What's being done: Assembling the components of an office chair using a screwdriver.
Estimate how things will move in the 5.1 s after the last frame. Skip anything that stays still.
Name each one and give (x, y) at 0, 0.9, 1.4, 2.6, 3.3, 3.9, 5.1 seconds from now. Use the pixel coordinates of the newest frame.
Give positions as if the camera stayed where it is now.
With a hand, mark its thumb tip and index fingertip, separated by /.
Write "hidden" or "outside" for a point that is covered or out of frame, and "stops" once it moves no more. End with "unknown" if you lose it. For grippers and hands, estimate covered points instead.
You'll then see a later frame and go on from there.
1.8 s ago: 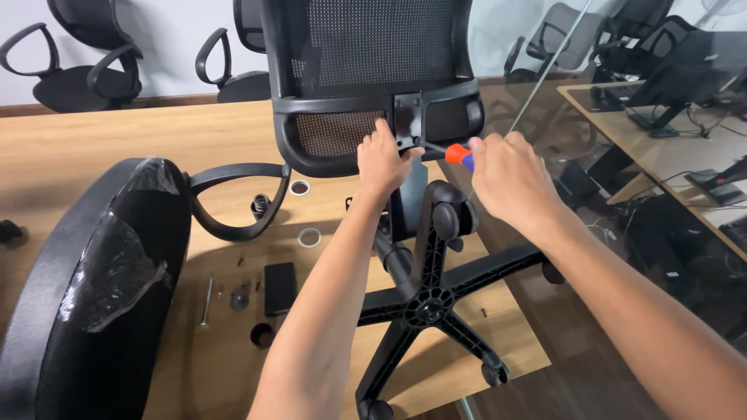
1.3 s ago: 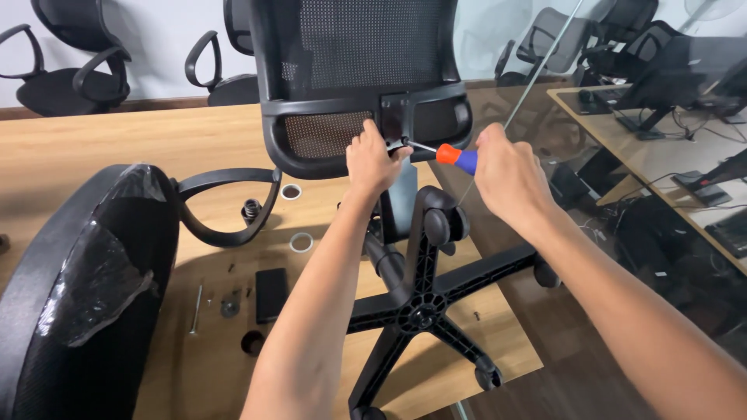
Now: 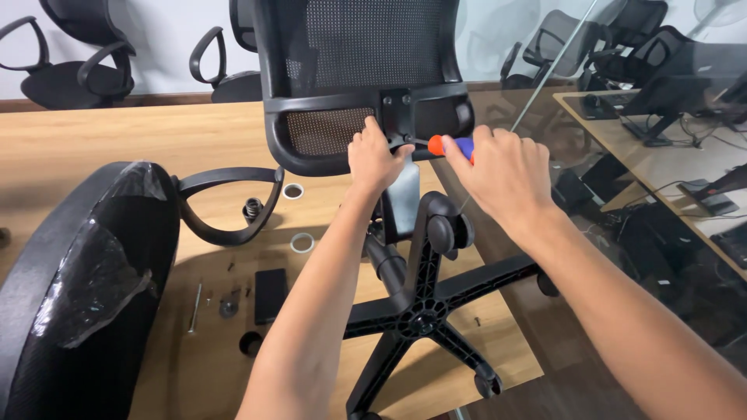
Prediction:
left hand: (411, 149)/(375, 125) (409, 149)/(375, 128) (408, 145)/(376, 128) (420, 160)/(362, 114) (418, 160)/(364, 115) (419, 156)/(367, 119) (411, 156)/(370, 121)
right hand: (447, 143)/(482, 151) (450, 127)/(465, 151) (457, 164)/(464, 147) (436, 168)/(464, 152) (431, 154)/(461, 144) (437, 135)/(462, 148) (440, 151)/(456, 136)

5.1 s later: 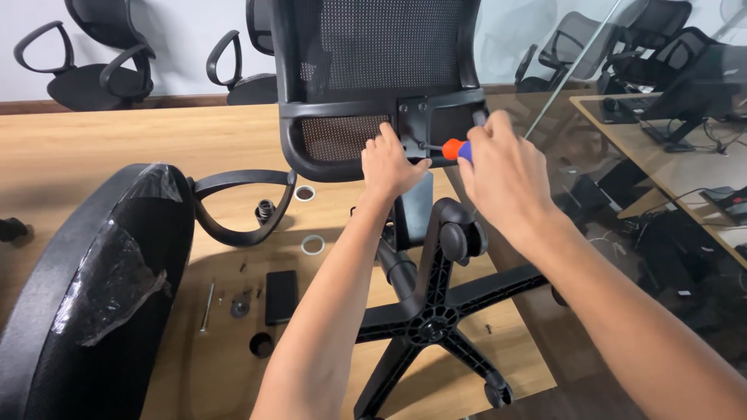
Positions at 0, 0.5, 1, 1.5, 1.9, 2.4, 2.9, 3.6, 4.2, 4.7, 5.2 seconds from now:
screwdriver with orange and blue handle: (455, 149) (460, 159) (458, 153) (454, 159) (446, 152) (449, 165) (453, 175) (505, 235) (581, 273) (554, 378) (537, 371)
black mesh chair backrest with wheeled base: (419, 183) (419, 183) (420, 186) (420, 184) (418, 183) (419, 185) (418, 194) (435, 219) (449, 227) stops
left hand: (427, 164)/(386, 127) (428, 164)/(381, 123) (429, 165)/(384, 126) (427, 155)/(382, 126) (427, 160)/(385, 129) (427, 160)/(389, 135) (424, 171)/(391, 143) (422, 206)/(401, 175) (483, 199)/(481, 196) (537, 327)/(529, 325) (481, 337)/(485, 319)
right hand: (459, 161)/(476, 146) (473, 179)/(486, 150) (472, 130)/(480, 143) (470, 178)/(472, 157) (446, 166)/(467, 155) (451, 179)/(470, 166) (451, 187)/(479, 188) (509, 252)/(529, 254) (593, 299)/(597, 291) (569, 397)/(563, 373) (538, 382)/(535, 369)

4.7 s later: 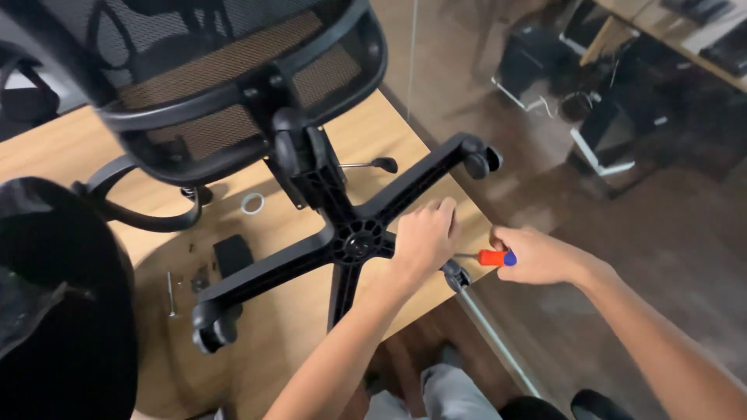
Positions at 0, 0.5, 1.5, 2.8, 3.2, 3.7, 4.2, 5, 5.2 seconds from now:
screwdriver with orange and blue handle: (489, 258) (494, 256) (495, 204) (298, 85) (302, 94) (277, 86) (262, 76) stops
black mesh chair backrest with wheeled base: (294, 146) (294, 146) (294, 146) (290, 134) (298, 130) (284, 125) (272, 119) (253, 119) (254, 117)
small black screw: hidden hidden (478, 190) (267, 101) (263, 100) (259, 99) (256, 98) (258, 90) (259, 89)
left hand: (455, 216)/(446, 217) (441, 242)/(443, 225) (477, 187)/(484, 189) (285, 121)/(264, 125) (276, 90)/(272, 92) (256, 76)/(257, 80) (265, 105)/(239, 71) (262, 92)/(224, 67) (262, 93)/(244, 79)
right hand: (504, 270)/(498, 250) (496, 265)/(492, 254) (479, 206)/(491, 198) (272, 108)/(281, 101) (289, 118)/(292, 107) (266, 110)/(271, 96) (256, 99)/(259, 88) (260, 95)/(262, 82) (258, 93)/(267, 72)

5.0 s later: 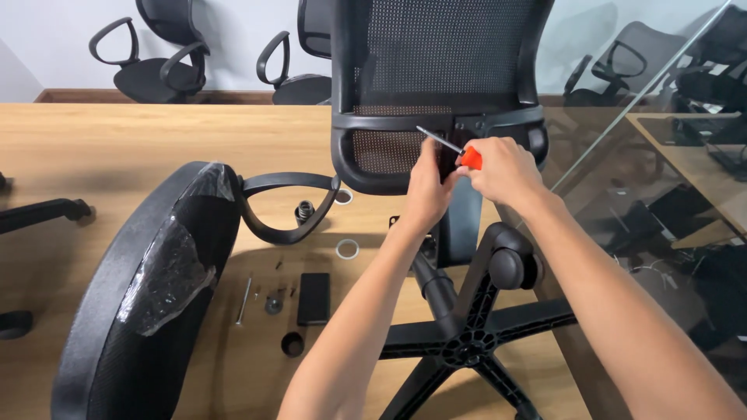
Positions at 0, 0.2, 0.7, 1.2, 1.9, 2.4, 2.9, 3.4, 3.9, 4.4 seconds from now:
screwdriver with orange and blue handle: (468, 156) (474, 156) (532, 171) (512, 173) (512, 165) (520, 156) (511, 142) (516, 168) (419, 230) (312, 274)
black mesh chair backrest with wheeled base: (462, 195) (463, 194) (460, 187) (456, 183) (458, 183) (463, 186) (478, 200) (484, 218) (407, 246) (407, 246)
small black screw: (457, 167) (459, 166) (455, 156) (451, 155) (456, 153) (458, 155) (467, 186) (469, 224) (375, 236) hidden
left hand: (461, 170)/(446, 141) (460, 170)/(456, 155) (457, 161)/(449, 153) (455, 156)/(446, 149) (457, 157)/(449, 150) (461, 161)/(456, 148) (467, 192)/(467, 183) (459, 234)/(475, 217) (375, 236)/(374, 224) (278, 278)/(279, 273)
right hand: (461, 172)/(465, 163) (460, 171)/(474, 157) (533, 188)/(528, 155) (528, 190)/(530, 165) (528, 185)/(527, 160) (533, 175)/(536, 151) (509, 155)/(513, 138) (515, 181)/(513, 168) (414, 256)/(417, 218) (309, 285)/(311, 274)

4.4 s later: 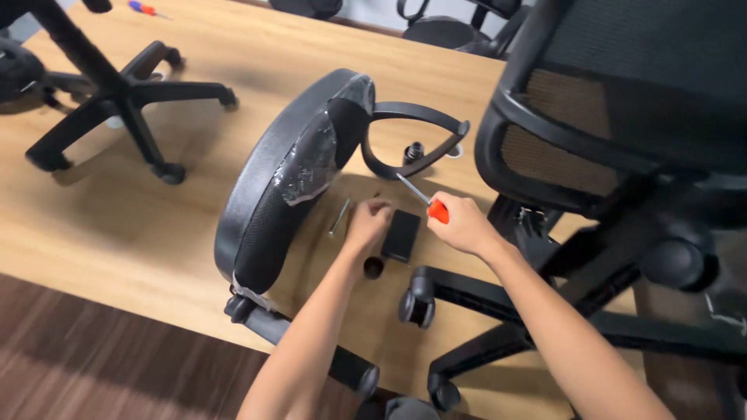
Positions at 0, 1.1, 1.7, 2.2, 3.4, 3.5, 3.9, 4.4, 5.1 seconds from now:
screwdriver with orange and blue handle: (437, 210) (400, 214) (405, 210) (406, 209) (414, 208) (413, 205) (412, 201) (418, 210) (417, 205)
left hand: (390, 207)/(390, 203) (365, 222)/(361, 222) (377, 211)/(373, 209) (376, 218)/(374, 209) (385, 203)/(387, 202) (384, 203)/(386, 201) (384, 202)/(386, 201) (378, 225)/(372, 223) (388, 213)/(392, 210)
right hand: (432, 219)/(434, 210) (399, 222)/(401, 215) (402, 214)/(405, 211) (402, 213)/(405, 210) (407, 211)/(411, 206) (407, 209)/(411, 205) (405, 204)/(408, 198) (412, 214)/(414, 210) (411, 208)/(413, 205)

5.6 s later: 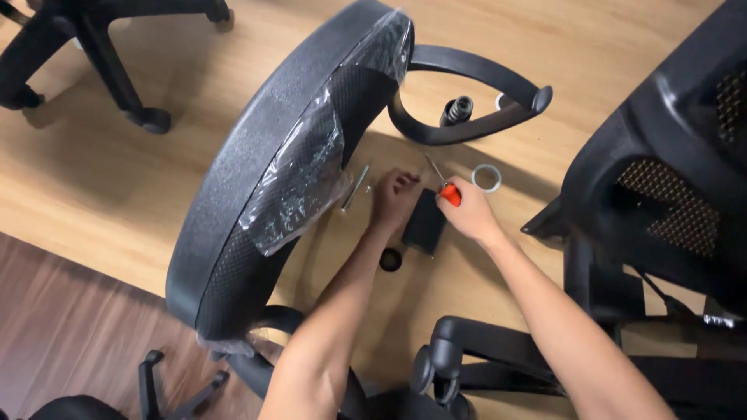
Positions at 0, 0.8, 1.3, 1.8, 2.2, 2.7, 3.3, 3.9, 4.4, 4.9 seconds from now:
screwdriver with orange and blue handle: (449, 194) (447, 202) (445, 204) (447, 206) (449, 200) (446, 201) (450, 190) (470, 199) (477, 226) (467, 226)
left hand: (417, 182)/(414, 180) (395, 215)/(386, 216) (391, 212)/(393, 208) (392, 213)/(393, 209) (381, 198)/(367, 188) (380, 204)/(374, 197) (419, 188)/(412, 183) (406, 182)/(406, 170) (398, 232)/(398, 217) (408, 245)/(410, 237)
right hand: (438, 199)/(444, 190) (438, 209)/(442, 200) (437, 211)/(442, 204) (439, 213)/(443, 206) (443, 208)/(447, 198) (440, 206)/(445, 199) (438, 193)/(441, 191) (458, 204)/(460, 199) (468, 236)/(470, 228) (461, 237)/(468, 224)

